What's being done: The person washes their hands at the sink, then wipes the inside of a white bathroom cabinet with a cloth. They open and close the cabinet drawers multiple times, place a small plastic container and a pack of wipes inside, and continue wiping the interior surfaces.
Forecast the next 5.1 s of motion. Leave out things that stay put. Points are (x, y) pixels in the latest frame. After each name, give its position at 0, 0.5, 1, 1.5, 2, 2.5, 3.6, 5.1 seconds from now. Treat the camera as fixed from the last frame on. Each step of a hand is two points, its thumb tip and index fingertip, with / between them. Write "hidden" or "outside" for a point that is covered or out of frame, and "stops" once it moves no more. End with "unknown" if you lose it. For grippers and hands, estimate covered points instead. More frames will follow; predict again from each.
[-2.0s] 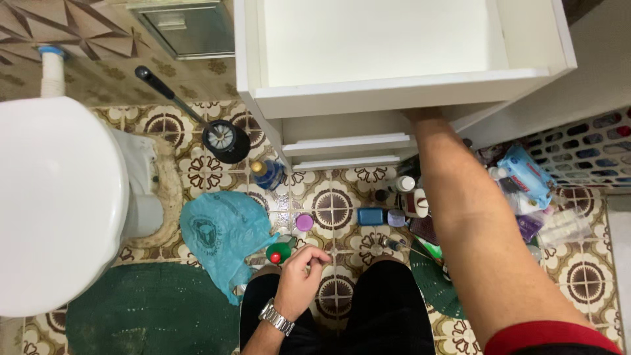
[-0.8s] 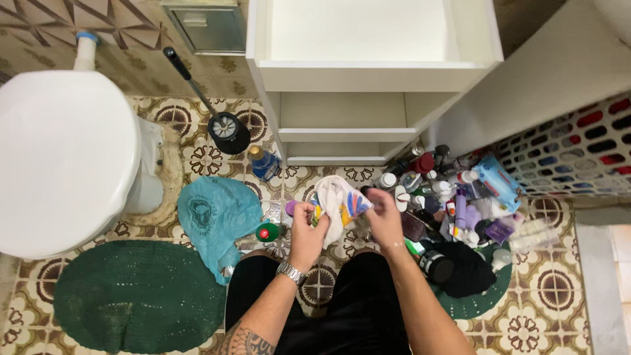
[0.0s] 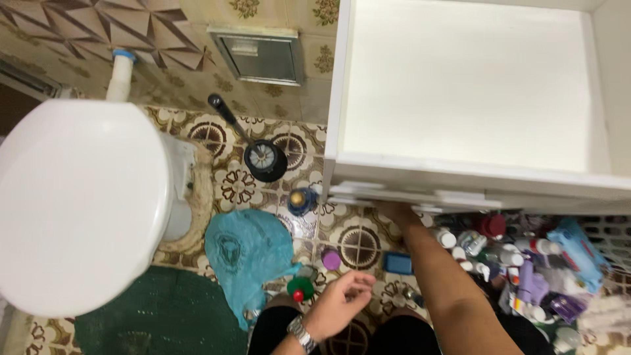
left hand: (369, 294)/(372, 281) (361, 287)/(364, 276) (368, 296)/(371, 287) (372, 299)/(375, 286) (359, 296)/(362, 282) (360, 297)/(363, 284) (346, 293)/(350, 280) (358, 304)/(362, 290)
right hand: (372, 196)/(375, 187) (380, 139)/(386, 128) (407, 141)/(413, 132) (403, 186)/(408, 176) (364, 182)/(366, 170) (411, 182)/(417, 173) (347, 179)/(344, 167) (412, 176)/(416, 167)

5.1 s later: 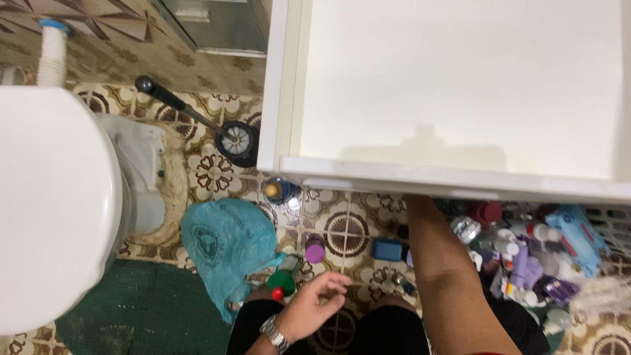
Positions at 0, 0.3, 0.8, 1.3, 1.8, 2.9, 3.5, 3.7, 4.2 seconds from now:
white cloth with colorful print: hidden hidden hidden hidden (373, 200) outside outside outside outside
left hand: (342, 299)/(346, 284) (332, 301)/(338, 284) (338, 302)/(343, 288) (337, 300)/(341, 283) (347, 282)/(349, 266) outside outside outside outside
right hand: (405, 155)/(408, 144) (404, 129)/(408, 118) (357, 111)/(357, 98) (344, 149)/(339, 135) (382, 208)/(373, 192) outside outside outside outside

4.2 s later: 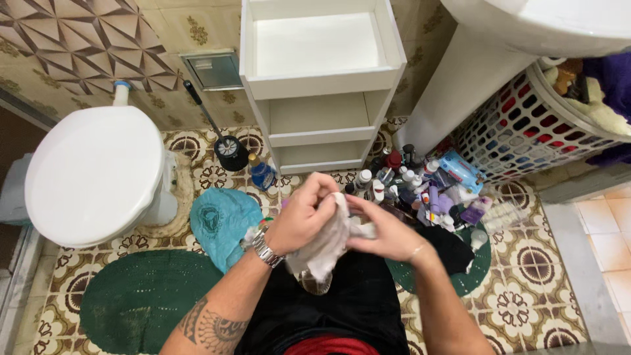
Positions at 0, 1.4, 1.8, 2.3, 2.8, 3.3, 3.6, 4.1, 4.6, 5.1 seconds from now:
white cloth with colorful print: (325, 242) (321, 123) (331, 119) (322, 109) (330, 79) (326, 67) (291, 71) (342, 76) (308, 141) (321, 243)
left hand: (331, 198)/(332, 191) (326, 149)/(331, 146) (337, 170)/(338, 174) (312, 133)/(309, 112) (330, 102)/(328, 84) (306, 94)/(308, 80) (298, 101)/(298, 87) (327, 116)/(328, 101) (308, 151)/(306, 130) (325, 248)/(326, 231)
right hand: (353, 242)/(349, 209) (313, 112)/(312, 106) (318, 111)/(310, 97) (316, 58)/(327, 56) (299, 40)/(315, 36) (320, 27)/(331, 4) (274, 38)/(270, 20) (352, 23)/(358, 14) (338, 169)/(326, 145) (331, 238)/(337, 220)

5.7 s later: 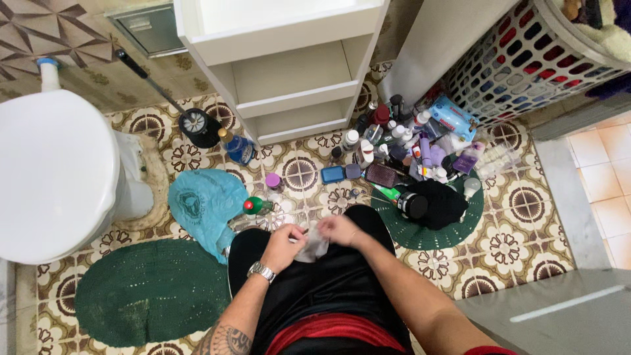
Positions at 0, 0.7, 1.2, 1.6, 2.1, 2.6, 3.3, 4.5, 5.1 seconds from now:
white pump bottle with red label: (366, 152) (362, 152) (364, 161) (335, 199) (310, 197) (319, 216) (307, 201) (315, 203) (315, 203)
left hand: (308, 236)/(303, 238) (309, 226)/(305, 230) (321, 215)/(318, 212) (319, 208)/(315, 194) (309, 210)/(292, 182) (321, 226)/(320, 202) (300, 229)/(296, 214) (400, 187)/(395, 188) (392, 193)/(388, 193)
right hand: (318, 234)/(316, 228) (357, 153)/(367, 151) (377, 159)/(377, 156) (348, 172)/(342, 181) (327, 187)/(322, 175) (324, 224)/(328, 201) (309, 206)/(316, 191) (449, 162)/(467, 160) (444, 157)/(466, 148)

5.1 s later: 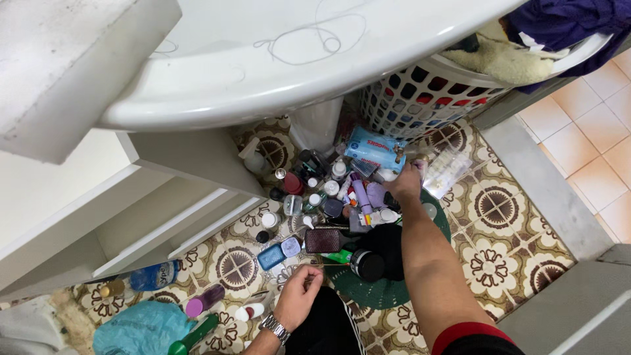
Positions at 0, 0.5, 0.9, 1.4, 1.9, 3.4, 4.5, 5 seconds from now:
square cotton container with gold knob: (388, 175) (415, 195) (332, 281) outside outside outside outside outside
left hand: (320, 277)/(319, 276) (317, 296)/(314, 289) (324, 327)/(299, 268) outside/(179, 336) outside outside outside outside
right hand: (383, 183)/(403, 164) (405, 209)/(430, 185) (343, 309)/(345, 257) outside/(179, 353) outside outside outside outside

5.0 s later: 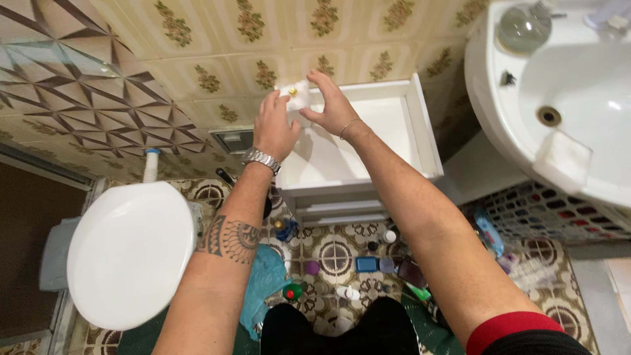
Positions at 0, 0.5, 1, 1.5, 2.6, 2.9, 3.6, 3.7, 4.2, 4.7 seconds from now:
clear ribbed container with gold knob: hidden hidden (486, 251) (477, 245) (499, 257) (467, 280) (363, 233) (347, 210) (300, 134) (295, 126)
left hand: (299, 118)/(291, 92) (386, 217)/(387, 211) (445, 269)/(448, 266) (477, 271)/(480, 269) (453, 284)/(456, 280) (444, 296)/(442, 267) (362, 257)/(343, 200) (348, 234)/(325, 177) (301, 154)/(284, 112) (294, 149)/(279, 111)
right hand: (301, 111)/(308, 76) (389, 205)/(389, 198) (469, 258)/(476, 255) (463, 251)/(484, 241) (484, 265)/(518, 258) (457, 292)/(486, 269) (379, 254)/(380, 213) (363, 230)/(364, 191) (312, 151)/(312, 119) (304, 144)/(310, 113)

